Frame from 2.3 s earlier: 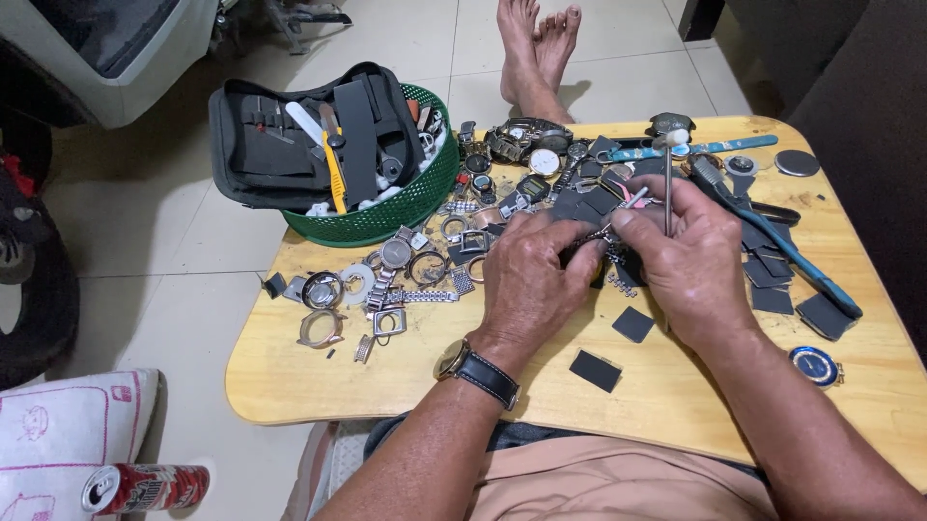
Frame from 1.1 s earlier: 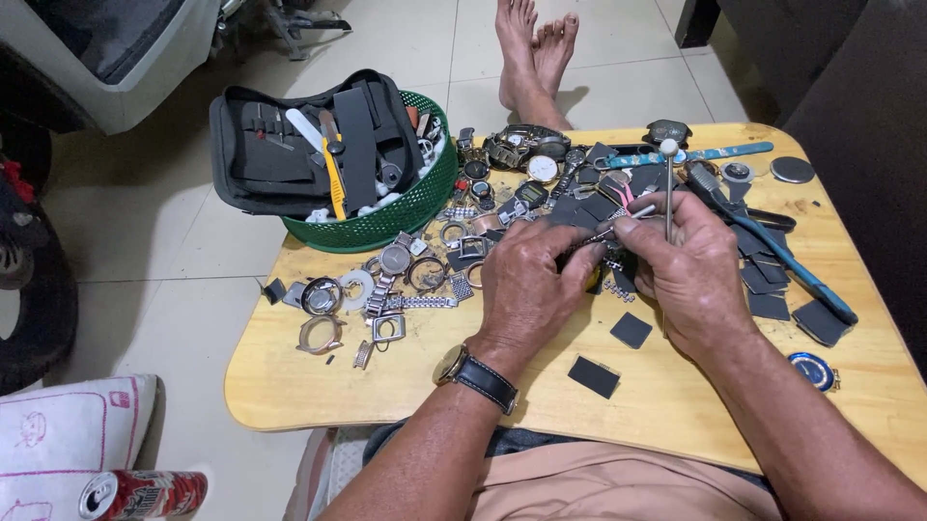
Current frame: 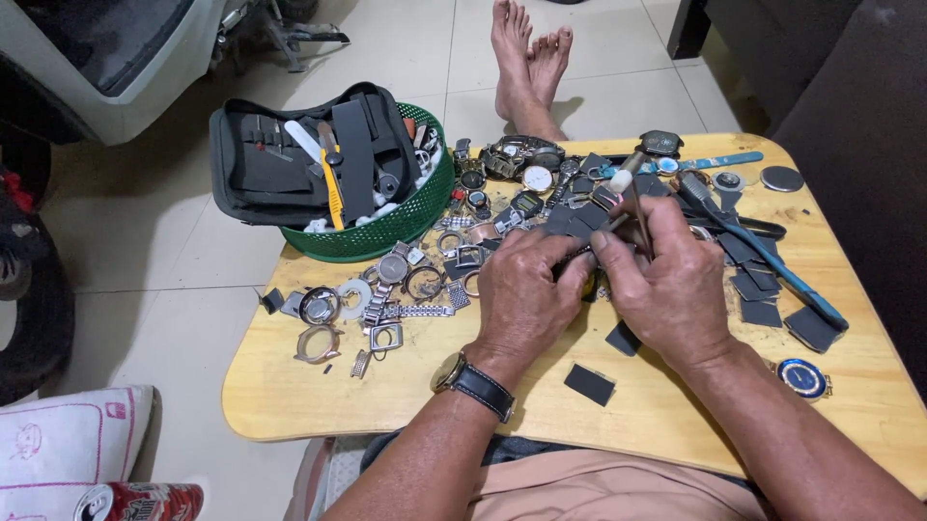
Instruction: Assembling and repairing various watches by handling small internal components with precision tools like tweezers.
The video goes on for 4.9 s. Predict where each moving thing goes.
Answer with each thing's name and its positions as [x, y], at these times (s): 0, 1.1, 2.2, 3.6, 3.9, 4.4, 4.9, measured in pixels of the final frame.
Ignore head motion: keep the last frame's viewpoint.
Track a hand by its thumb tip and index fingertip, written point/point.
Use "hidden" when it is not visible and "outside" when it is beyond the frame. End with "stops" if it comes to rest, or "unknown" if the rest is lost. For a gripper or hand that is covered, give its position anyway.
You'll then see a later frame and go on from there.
small watchmaker's hammer: [637, 205] [661, 200] [649, 195] stops
right hand: [602, 234]/[613, 213] [620, 235]/[627, 217] [610, 229]/[618, 217] [617, 222]/[620, 238] [617, 223]/[620, 239] [616, 223]/[619, 237] [603, 239]/[621, 247]

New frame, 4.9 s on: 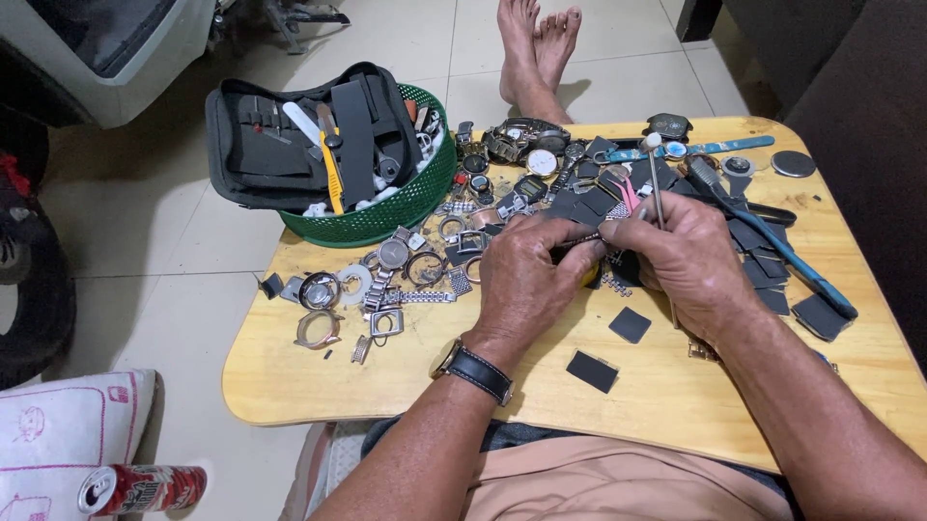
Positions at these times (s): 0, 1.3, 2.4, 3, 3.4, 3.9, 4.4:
steel pin punch: [637, 214] hidden hidden hidden hidden hidden [609, 216]
right hand: [608, 224]/[626, 233] [606, 229]/[627, 230] [628, 203]/[638, 220] [627, 203]/[634, 220] [622, 202]/[632, 216] [594, 206]/[608, 222] [666, 215]/[664, 219]

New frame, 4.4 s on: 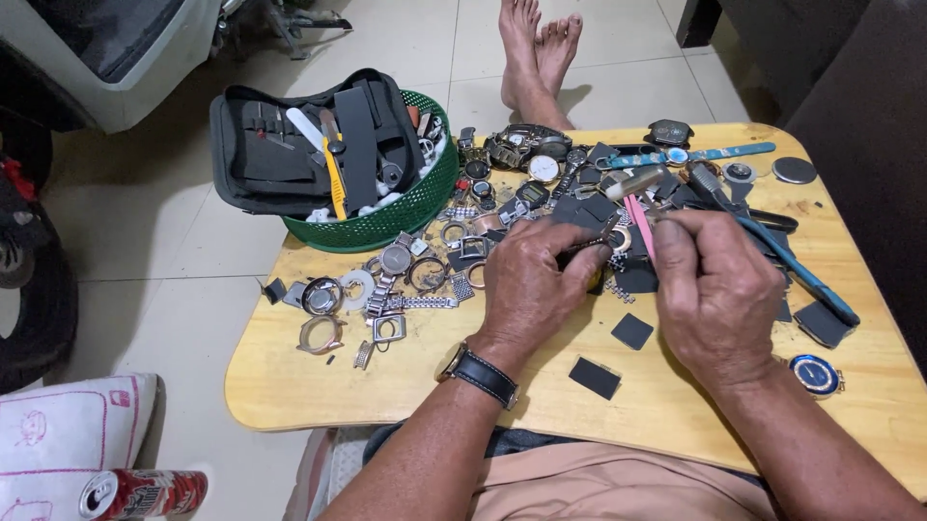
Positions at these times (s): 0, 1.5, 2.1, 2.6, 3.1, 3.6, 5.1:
small watchmaker's hammer: [655, 207] [623, 227] [622, 230] [635, 219] [684, 192] [682, 197] [674, 192]
steel pin punch: [610, 226] hidden hidden [604, 245] [645, 202] [640, 208] [637, 214]
left hand: [600, 253]/[594, 247] [607, 251]/[600, 243] [609, 244]/[601, 227] [591, 255]/[590, 249] stops
right hand: [666, 226]/[664, 229] [608, 267]/[604, 253] [604, 272]/[601, 256] [613, 251]/[602, 230] [633, 220]/[631, 192] [632, 224]/[636, 201] [616, 226]/[638, 215]

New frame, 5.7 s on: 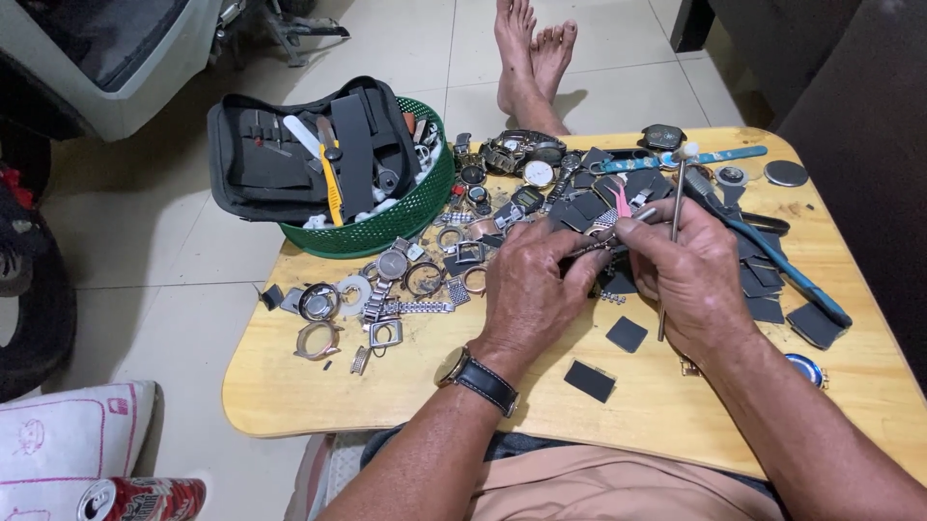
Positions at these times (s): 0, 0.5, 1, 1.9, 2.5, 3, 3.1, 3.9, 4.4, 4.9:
small watchmaker's hammer: [678, 200] [679, 201] [681, 200] [681, 201] [673, 196] [649, 193] [631, 199] [653, 221] stops
steel pin punch: [640, 217] [641, 218] [644, 220] [644, 218] [635, 220] [626, 217] [618, 222] [603, 231] [606, 231] [600, 222]
right hand: [626, 224]/[638, 219] [626, 225]/[640, 220] [629, 227]/[638, 220] [630, 227]/[640, 221] [617, 228]/[634, 217] [609, 222]/[618, 227] [601, 228]/[614, 232] [676, 240]/[672, 222] [668, 241]/[664, 230] [646, 251]/[643, 238]

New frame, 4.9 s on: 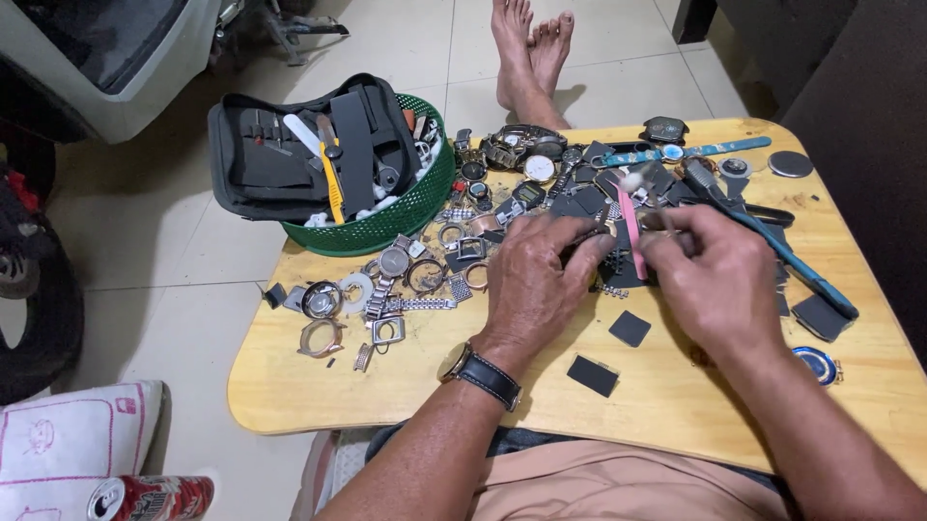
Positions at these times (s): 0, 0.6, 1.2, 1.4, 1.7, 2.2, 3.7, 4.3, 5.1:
small watchmaker's hammer: [656, 210] [642, 190] [681, 182] [664, 182] [661, 184] [666, 184] [667, 201] [657, 195] [677, 172]
steel pin punch: [603, 216] [607, 218] [638, 192] [634, 195] hidden hidden hidden hidden [640, 191]
right hand: [650, 245]/[647, 231] [624, 234]/[615, 217] [650, 195]/[635, 208] [639, 203]/[624, 219] [630, 206]/[623, 224] [630, 206]/[629, 225] [633, 251]/[652, 230] [609, 260]/[613, 244] [626, 214]/[635, 212]

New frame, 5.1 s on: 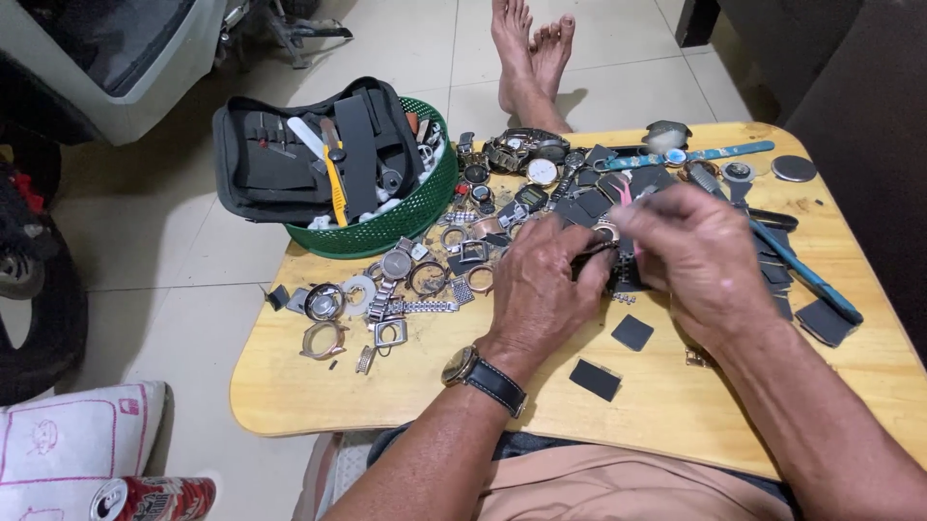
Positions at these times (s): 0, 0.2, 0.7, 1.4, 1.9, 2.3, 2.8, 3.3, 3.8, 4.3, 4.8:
small watchmaker's hammer: [681, 177] [694, 184] [649, 205] [635, 214] [641, 202] [659, 195] [670, 217] [651, 229] [652, 233] [656, 228] [721, 205]
dark metal link watch band: [594, 249] [594, 244] [545, 221] [519, 205] [510, 213] stops
yellow band holder block: hidden hidden [570, 286] [570, 286] [561, 279] [533, 266] [520, 268] [508, 270] stops
black square piece: [632, 333] [632, 333] [632, 333] [632, 333] [632, 333] [632, 333] [632, 333] [632, 333] [632, 333] [601, 307] [595, 296]
black rectangular piece: [595, 379] [595, 379] [595, 379] [595, 379] [595, 379] [595, 379] [595, 379] [595, 379] [595, 379] [595, 379] [593, 357]
left hand: [599, 256]/[597, 254] [605, 249]/[603, 242] [551, 232]/[548, 194] [513, 224]/[501, 191] [586, 290]/[537, 218] [544, 286]/[517, 216] [598, 264]/[575, 236] [603, 265]/[597, 245] [607, 267]/[601, 242] [588, 249]/[581, 242] [606, 331]/[593, 314]
right hand: [629, 218]/[638, 216] [647, 206]/[655, 214] [607, 249]/[612, 228] [603, 252]/[608, 227] [608, 242]/[621, 217] [640, 227]/[654, 218] [675, 229]/[680, 211] [634, 246]/[663, 252] [654, 253]/[669, 240] [652, 241]/[670, 248] [717, 199]/[727, 200]

